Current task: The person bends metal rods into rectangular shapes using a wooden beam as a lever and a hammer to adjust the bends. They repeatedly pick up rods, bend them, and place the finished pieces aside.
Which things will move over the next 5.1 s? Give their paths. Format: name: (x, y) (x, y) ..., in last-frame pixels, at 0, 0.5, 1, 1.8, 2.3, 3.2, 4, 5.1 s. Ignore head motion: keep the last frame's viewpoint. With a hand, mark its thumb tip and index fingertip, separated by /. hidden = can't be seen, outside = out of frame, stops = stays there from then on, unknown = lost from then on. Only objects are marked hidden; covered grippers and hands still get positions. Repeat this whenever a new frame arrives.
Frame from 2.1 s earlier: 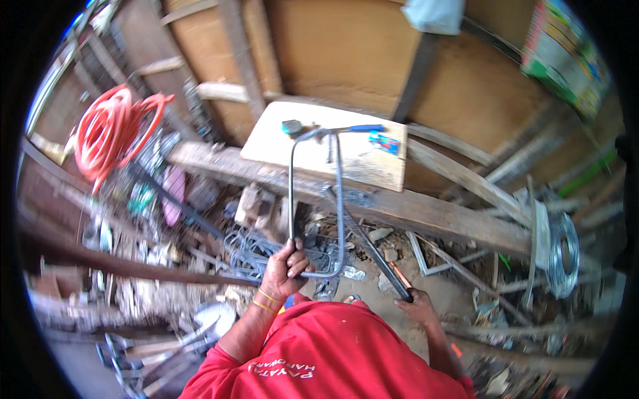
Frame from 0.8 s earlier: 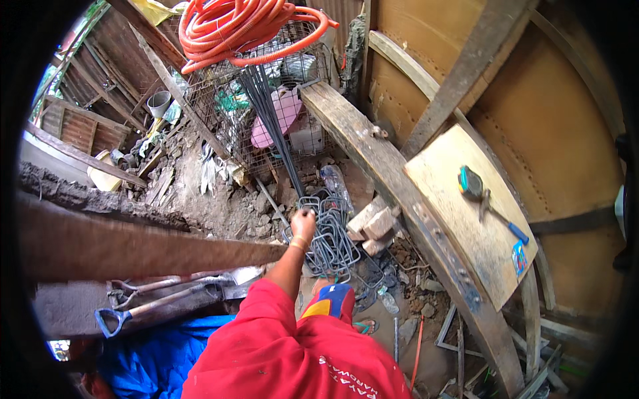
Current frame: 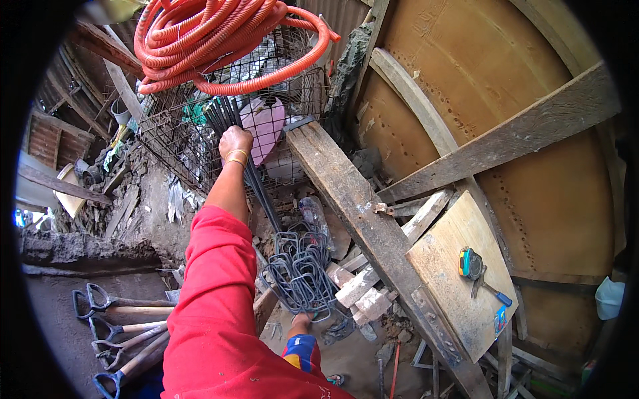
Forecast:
metal pipe lever: (381, 379) (367, 389) (350, 392) outside outside (438, 395) (456, 375) (454, 371)
steel rebar rod: (252, 180) (234, 138) (295, 240) (407, 248) (397, 251) (417, 291) (409, 291) (409, 293)
left hand: (244, 132)/(238, 135) (207, 66)/(213, 70) outside (325, 90)/(335, 98) (333, 147)/(328, 148) (398, 269)/(404, 262) (390, 260)/(398, 251) (397, 265)/(400, 258)
right hand: (381, 377)/(387, 384) outside outside outside outside outside outside (470, 395)/(472, 398)

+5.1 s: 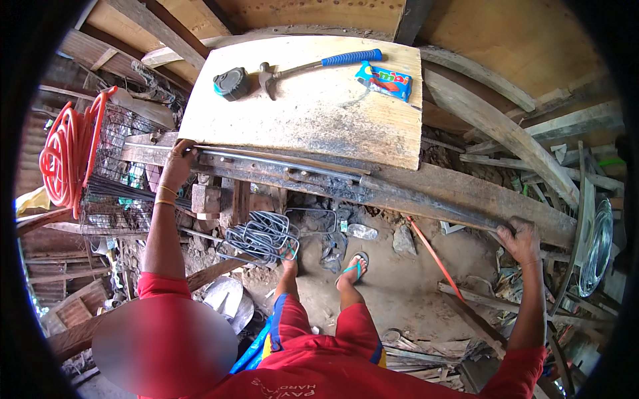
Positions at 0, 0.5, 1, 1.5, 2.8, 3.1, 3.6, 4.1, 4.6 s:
metal pipe lever: (439, 204) (438, 202) (438, 198) (401, 249) (340, 262) (337, 263) (379, 341) (389, 340) (374, 313)
steel rebar rod: (255, 160) (252, 154) (235, 159) (216, 166) (224, 154) (212, 151) (230, 141) (210, 132) (59, 221)
left hand: (194, 151)/(194, 144) (185, 150)/(186, 142) (482, 243)/(499, 222) (409, 319)/(418, 314) (310, 321)/(302, 322) (293, 297)/(294, 284) (207, 148)/(205, 141) (182, 135)/(179, 129) unknown
right hand: (498, 227)/(511, 231) (495, 231)/(507, 231) (498, 226)/(502, 221) (417, 322)/(427, 328) (281, 327)/(281, 333) (290, 323)/(293, 328) (320, 378)/(321, 383) (334, 374)/(337, 379) (395, 357)/(409, 362)

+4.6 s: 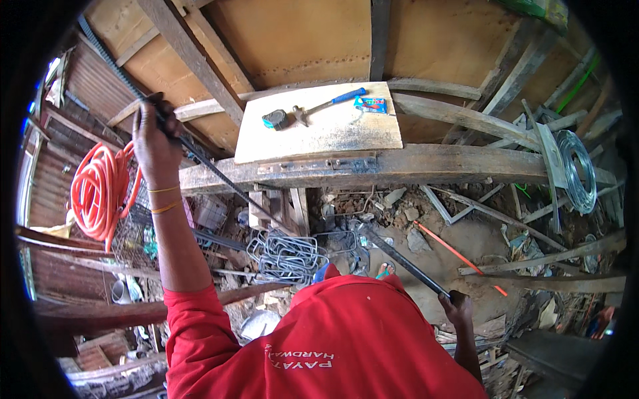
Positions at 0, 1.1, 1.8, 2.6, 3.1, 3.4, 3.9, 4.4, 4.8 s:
metal pipe lever: (407, 265) (415, 245) (410, 233) (427, 145) (426, 157) (429, 163) stops
steel rebar rod: (195, 152) (251, 203) (326, 213) (332, 155) (335, 162) (339, 163) stops
left hand: (146, 104)/(161, 95) (175, 172)/(183, 168) (299, 205)/(303, 197) (274, 172)/(269, 170) (274, 177)/(272, 173) stops
right hand: (437, 296)/(450, 304) (458, 261)/(467, 263) (462, 246)/(473, 250) (468, 148)/(476, 139) (469, 158)/(481, 149) (470, 164)/(480, 157) (469, 164)/(478, 157) (469, 169)/(478, 164) (466, 170)/(476, 165)

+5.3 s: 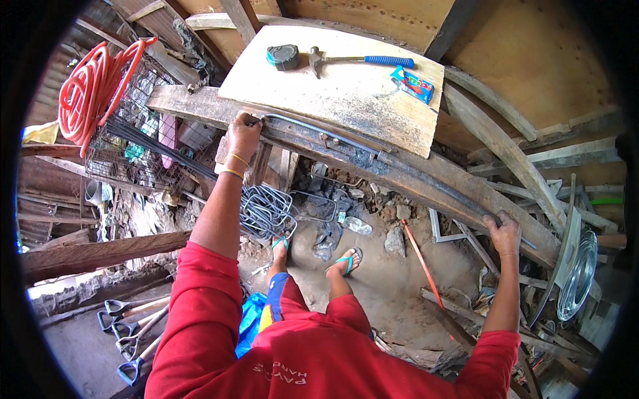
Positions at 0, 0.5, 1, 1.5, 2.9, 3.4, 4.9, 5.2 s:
metal pipe lever: (444, 188) (439, 185) (404, 228) (407, 239) (344, 238) (316, 297) (423, 224) (508, 194)
steel rebar rod: (344, 140) (344, 140) (344, 150) (356, 144) (357, 139) (383, 152) (319, 118) (297, 84)
left hand: (260, 124)/(255, 123) (362, 201)/(368, 182) (409, 278)/(422, 271) (405, 283)/(426, 272) (328, 292)/(325, 299) (262, 225)/(262, 218) (235, 205)/(245, 220) (233, 213)/(245, 242)
right hand: (486, 218)/(498, 221) (484, 218)/(496, 223) (417, 295)/(430, 301) (412, 317)/(422, 320) (292, 309)/(293, 312) (274, 349)/(278, 346) (452, 330)/(466, 331) (550, 267)/(561, 264)

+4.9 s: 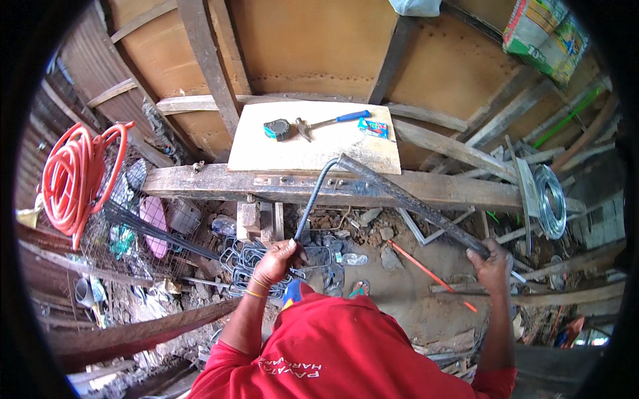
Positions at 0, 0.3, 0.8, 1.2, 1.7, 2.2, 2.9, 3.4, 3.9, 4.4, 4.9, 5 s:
metal pipe lever: (419, 206) (459, 171) (440, 184) (433, 195) (423, 197) (414, 196) (414, 195) (417, 192) (410, 235) (405, 233) (400, 231) (400, 230)
steel rebar rod: (324, 170) (308, 148) (325, 179) (328, 185) (327, 184) (328, 184) (329, 183) (330, 178) (340, 168) (328, 177) (323, 176) (326, 170)
left hand: (295, 241)/(301, 254) (300, 244)/(310, 267) (319, 242)/(328, 258) (322, 244)/(326, 260) (318, 243)/(325, 260) (319, 243)/(323, 259) (318, 241)/(323, 259) (320, 239)/(324, 257) (327, 235)/(329, 251) (396, 289)/(398, 287) (433, 261)/(430, 271) (432, 263)/(429, 273)
right hand: (469, 255)/(478, 252) (508, 195)/(514, 189) (479, 195)/(487, 185) (471, 204)/(476, 195) (462, 203)/(471, 197) (456, 203)/(465, 198) (454, 204)/(464, 197) (455, 204)/(465, 198) (429, 276)/(442, 281) (433, 278)/(438, 285) (429, 296)/(431, 292) (427, 301)/(430, 296)

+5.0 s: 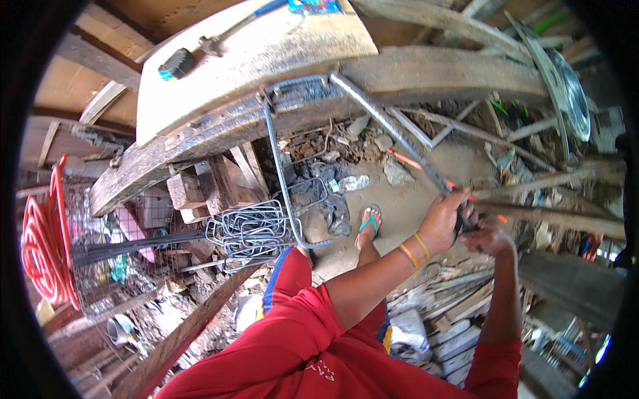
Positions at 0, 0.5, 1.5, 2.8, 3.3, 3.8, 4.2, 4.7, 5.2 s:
metal pipe lever: (401, 140) (354, 177) hidden hidden hidden (501, 9) hidden (369, 156) (348, 117)
steel rebar rod: (275, 88) (287, 104) (160, 107) (221, 28) outside (243, 77) (197, 37) (250, 138) (214, 188)
left hand: (466, 189)/(463, 204) (369, 269)/(355, 264) (282, 134)/(271, 100) outside (242, 26)/(240, 18) (253, 75)/(286, 90) (207, 29)/(220, 45) (265, 148)/(274, 146) (156, 168)/(178, 163)
right hand: (462, 240)/(464, 231) (344, 284)/(348, 284) unknown

